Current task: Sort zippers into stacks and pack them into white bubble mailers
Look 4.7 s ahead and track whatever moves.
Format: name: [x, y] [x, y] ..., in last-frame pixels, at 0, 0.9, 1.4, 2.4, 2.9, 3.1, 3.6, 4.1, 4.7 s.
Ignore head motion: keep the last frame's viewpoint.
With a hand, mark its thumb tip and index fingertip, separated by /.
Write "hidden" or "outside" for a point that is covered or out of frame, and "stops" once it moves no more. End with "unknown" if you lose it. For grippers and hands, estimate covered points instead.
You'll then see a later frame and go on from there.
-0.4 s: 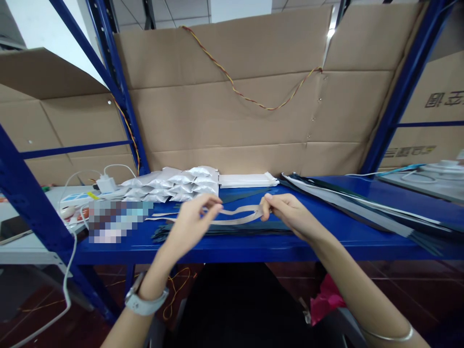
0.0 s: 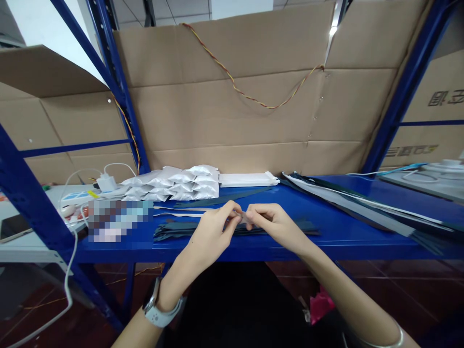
beige zipper: [199, 212] [235, 194] [238, 225] stops
dark green zipper: [226, 198] [226, 198] [226, 198] [230, 198] [245, 201] [252, 200] [252, 198] [248, 200] [218, 192]
left hand: [240, 218]/[244, 216] [167, 196]/[172, 193] [166, 203]/[171, 203] [179, 195]/[181, 197] [228, 212]/[236, 210] [234, 217]/[241, 213] [238, 218]/[250, 213] [237, 210]/[230, 221] [144, 182]/[141, 192]
right hand: [247, 213]/[255, 228] [302, 191]/[312, 204] [306, 202]/[314, 206] [286, 205]/[288, 208] [243, 215]/[237, 209] [239, 221]/[239, 222] [241, 216]/[241, 223] [240, 218]/[238, 222] [294, 195]/[293, 199]

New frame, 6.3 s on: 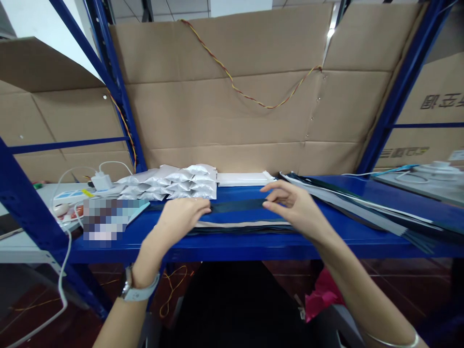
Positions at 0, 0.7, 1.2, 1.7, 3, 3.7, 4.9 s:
dark green zipper: [221, 206] [233, 221] [228, 222] hidden hidden hidden hidden
bundle of dark green zippers: [235, 230] [235, 230] [229, 230] [230, 231] [283, 193] [326, 182] [313, 205]
white bubble mailer: [245, 178] [245, 178] [245, 178] [245, 178] [245, 178] [254, 172] [231, 195]
left hand: [209, 208]/[205, 213] [158, 216]/[156, 219] [215, 233]/[213, 224] [218, 246]/[209, 234] [282, 187]/[278, 180] [262, 161]/[261, 166] [257, 199]/[257, 199]
right hand: [264, 204]/[262, 192] [308, 216]/[299, 203] [233, 235]/[232, 227] [245, 226]/[238, 226] [271, 202]/[271, 177] [310, 184]/[311, 187] [315, 215]/[316, 216]

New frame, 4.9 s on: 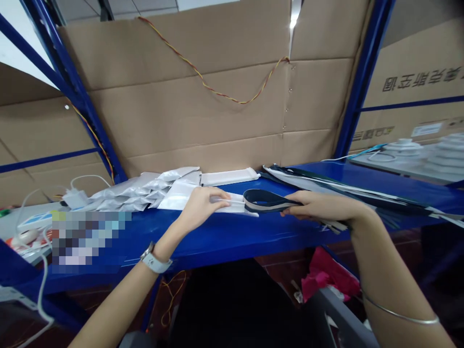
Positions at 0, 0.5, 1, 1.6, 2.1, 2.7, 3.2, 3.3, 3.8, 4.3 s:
bundle of dark green zippers: [283, 203] [249, 228] [233, 228] [238, 227] [227, 226] hidden hidden hidden hidden hidden
white bubble mailer: [207, 201] [192, 232] [181, 236] [180, 236] [180, 236] [179, 219] [212, 243] [210, 261] [210, 276] [178, 270]
left hand: [231, 202]/[232, 202] [217, 228]/[219, 227] [212, 235]/[214, 222] [207, 229]/[212, 223] [206, 226]/[211, 222] [189, 200]/[193, 198] [210, 212]/[206, 192] [207, 213]/[208, 201] [183, 222]/[198, 210] [147, 202]/[153, 201]
right hand: [288, 212]/[290, 212] [255, 235]/[259, 242] [233, 236]/[231, 235] [246, 232]/[240, 223] [229, 232]/[225, 223] [234, 202]/[233, 186] [225, 209]/[221, 184] [221, 217]/[215, 193] [214, 222]/[218, 217] [186, 242]/[184, 204]

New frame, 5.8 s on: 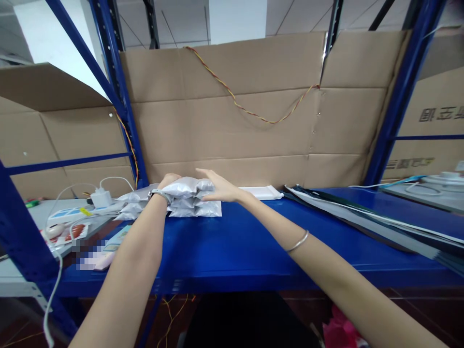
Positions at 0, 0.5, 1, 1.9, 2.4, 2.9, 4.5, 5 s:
bunch of white and green zippers: [359, 213] [359, 213] [359, 213] [359, 213] [359, 213] [362, 213] [382, 140] [264, 222]
right hand: [201, 200]/[196, 171] [187, 187]/[176, 184] [185, 279]/[172, 269] [271, 308]/[260, 275] [324, 203]/[325, 191] [325, 205]/[327, 198] [378, 92]/[364, 119] [240, 217]/[236, 217]

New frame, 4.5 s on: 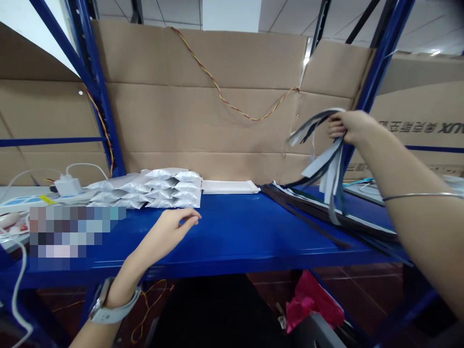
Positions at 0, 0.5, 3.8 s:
bunch of white and green zippers: [335, 145] [225, 212] [230, 220]
left hand: [197, 216]/[202, 220] [203, 206]/[220, 204] unknown
right hand: [337, 103]/[325, 125] [209, 208]/[206, 209] [282, 227]/[270, 203]

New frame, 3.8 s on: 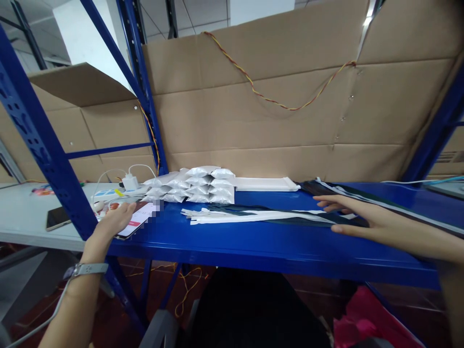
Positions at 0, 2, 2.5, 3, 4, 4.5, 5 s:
white zipper: [254, 215] [260, 211] [256, 212] [263, 214] [227, 200] [232, 227] [217, 224]

